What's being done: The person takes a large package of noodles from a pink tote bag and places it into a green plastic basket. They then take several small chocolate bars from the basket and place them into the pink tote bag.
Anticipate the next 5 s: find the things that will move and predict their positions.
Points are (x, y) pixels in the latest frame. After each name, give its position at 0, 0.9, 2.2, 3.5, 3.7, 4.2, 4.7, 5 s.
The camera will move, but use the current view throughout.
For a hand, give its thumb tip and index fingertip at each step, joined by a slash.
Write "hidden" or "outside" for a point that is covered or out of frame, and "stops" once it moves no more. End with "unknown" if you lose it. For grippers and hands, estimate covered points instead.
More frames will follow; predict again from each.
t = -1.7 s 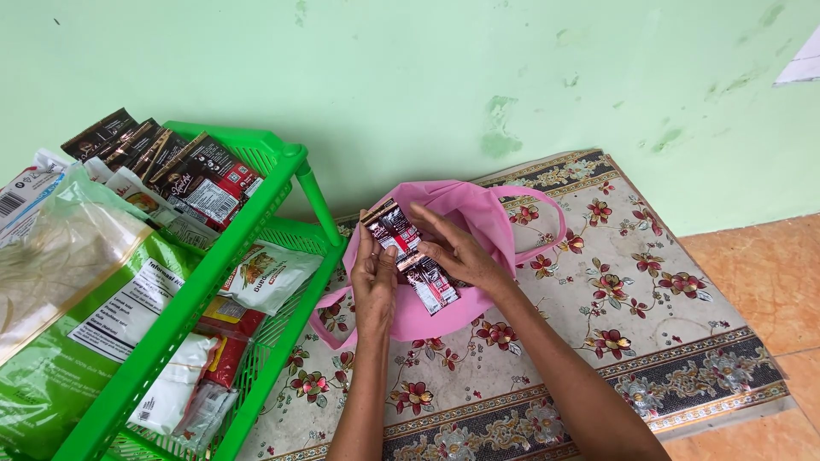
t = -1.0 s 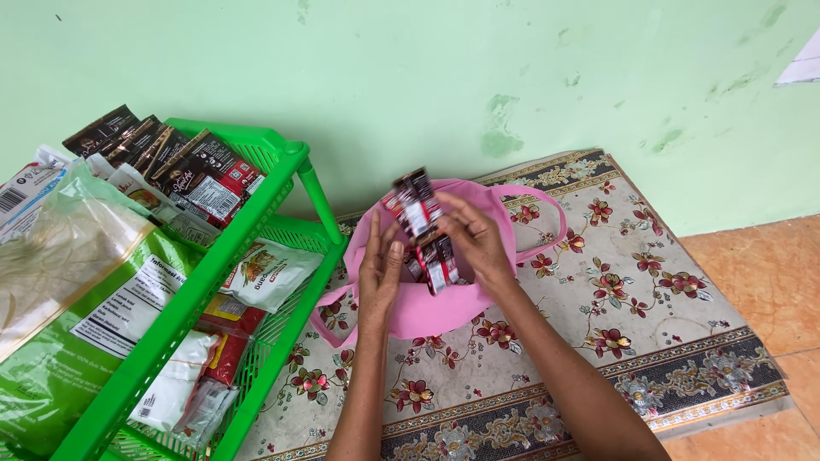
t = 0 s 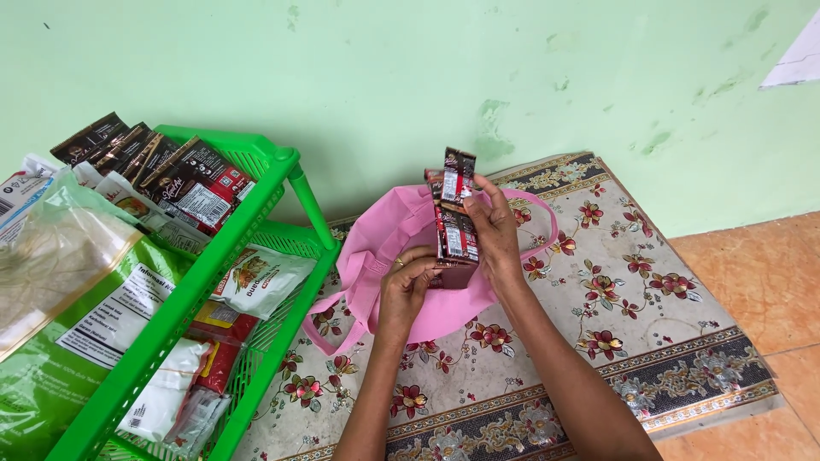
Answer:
bunch of dark brown and red sachets: (455, 210) (429, 247) (473, 191) (422, 256) (419, 256) (406, 260) (402, 258) (396, 255)
left hand: (440, 268)/(442, 266) (429, 268)/(427, 246) (414, 243)/(396, 219) (384, 242)/(396, 247) (368, 236)/(387, 235) (394, 244)/(379, 223) (387, 234)/(363, 224) (376, 239)/(362, 218)
right hand: (463, 201)/(472, 174) (432, 228)/(429, 216) (473, 196)/(480, 185) (425, 239)/(420, 232) (421, 244)/(417, 241) (423, 245)/(409, 252) (416, 243)/(398, 218) (421, 234)/(403, 205)

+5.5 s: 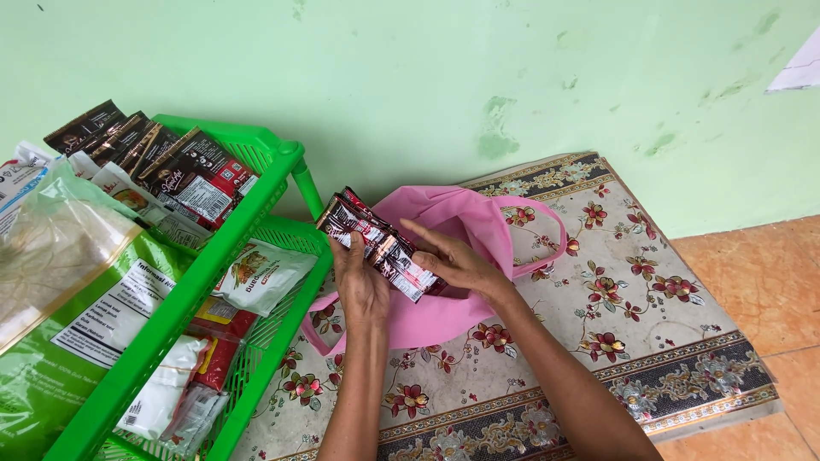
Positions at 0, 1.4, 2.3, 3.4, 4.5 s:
left hand: (357, 224)/(326, 226) (339, 222)/(321, 233) (380, 242)/(340, 217) (366, 242)/(337, 219) (377, 239)/(348, 225)
right hand: (413, 252)/(401, 215) (407, 275)/(399, 221) (410, 270)/(409, 223) (445, 241)/(437, 241) (425, 249)/(412, 219)

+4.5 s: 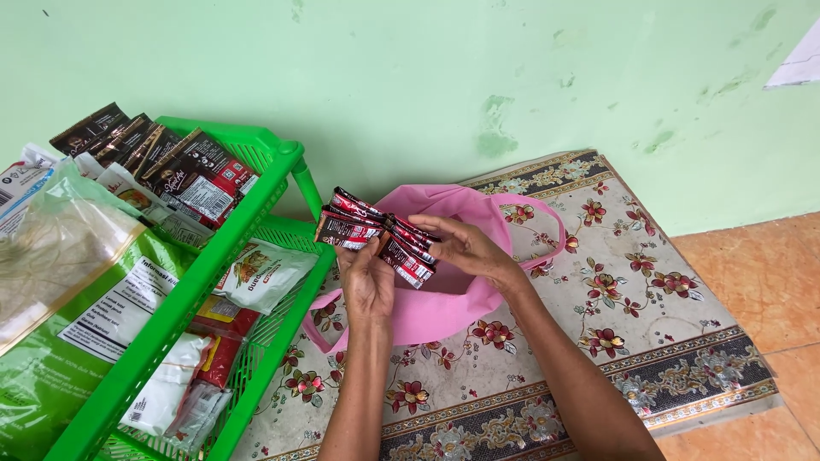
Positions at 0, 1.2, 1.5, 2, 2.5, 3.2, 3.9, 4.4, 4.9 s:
bunch of dark brown and red sachets: (378, 237) (398, 235) (390, 242) (388, 243) (402, 227) (385, 236) (370, 239) (393, 233) (396, 229)
left hand: (377, 237)/(349, 223) (375, 223)/(358, 226) (360, 225)/(352, 231) (356, 232)/(343, 223) (364, 229)/(335, 213) (370, 225)/(321, 227) (356, 227)/(317, 253) (364, 225)/(329, 219) (366, 237)/(339, 226)
right hand: (425, 247)/(412, 217) (433, 253)/(417, 209) (419, 261)/(407, 217) (414, 265)/(406, 211) (436, 240)/(422, 204) (434, 246)/(423, 202) (411, 282)/(402, 208) (432, 244)/(425, 210) (436, 233)/(428, 204)

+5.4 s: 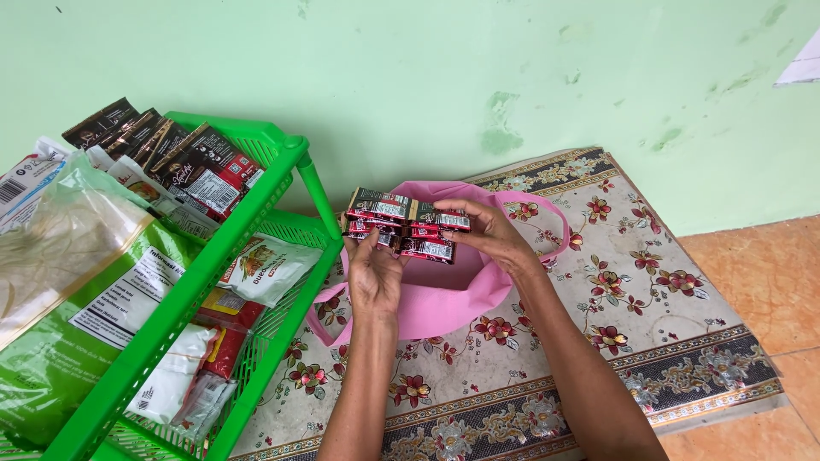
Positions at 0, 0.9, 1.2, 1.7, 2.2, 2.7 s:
bunch of dark brown and red sachets: (406, 225) (401, 227) (411, 232) (426, 226) (437, 237) (437, 237)
left hand: (378, 235)/(352, 226) (370, 225)/(356, 222) (386, 230)/(364, 211) (391, 231)/(365, 212) (393, 235)/(366, 210) (393, 236)/(378, 201)
right hand: (444, 238)/(437, 203) (436, 243)/(427, 199) (427, 245)/(426, 200) (455, 213)/(463, 204) (462, 202)/(468, 190) (451, 207)/(462, 200)

